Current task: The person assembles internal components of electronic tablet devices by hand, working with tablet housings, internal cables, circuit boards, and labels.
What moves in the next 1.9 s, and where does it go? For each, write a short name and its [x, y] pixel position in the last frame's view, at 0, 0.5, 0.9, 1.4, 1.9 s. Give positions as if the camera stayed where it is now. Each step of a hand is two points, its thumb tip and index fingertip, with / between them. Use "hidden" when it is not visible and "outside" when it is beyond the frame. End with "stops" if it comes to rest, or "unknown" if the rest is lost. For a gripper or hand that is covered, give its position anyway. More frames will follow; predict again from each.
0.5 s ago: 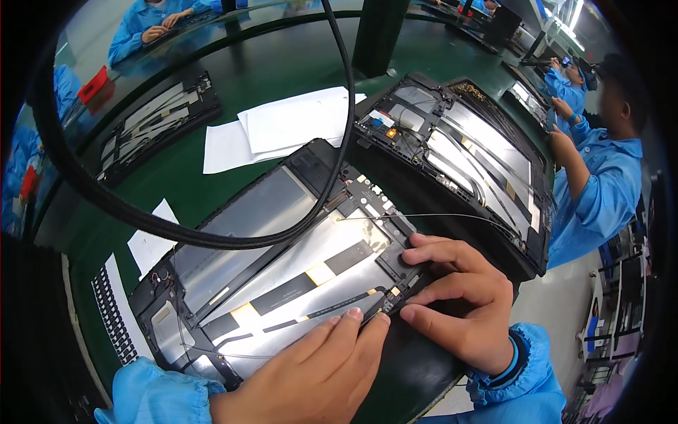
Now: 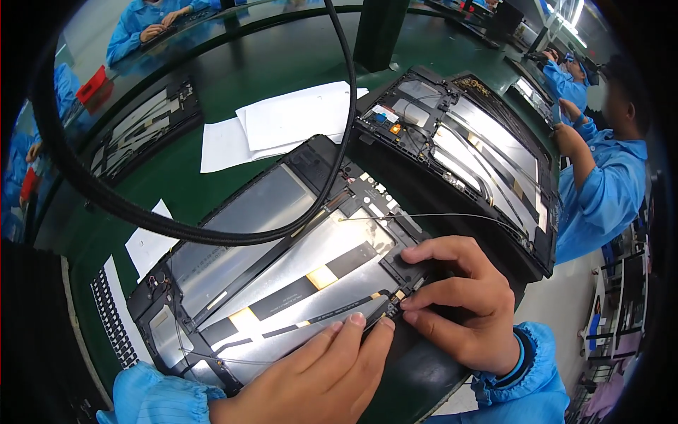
thin black cable: [382, 305] [383, 302] [374, 309] [388, 292] hidden
left hand: [358, 387]/[378, 343] [361, 377]/[382, 331] [331, 383]/[355, 337] [358, 365]/[374, 308] [217, 244]/[192, 193]
right hand: [414, 316]/[412, 303] [412, 310]/[413, 301] [400, 315]/[402, 307] [409, 294]/[415, 276] [382, 387]/[403, 362]

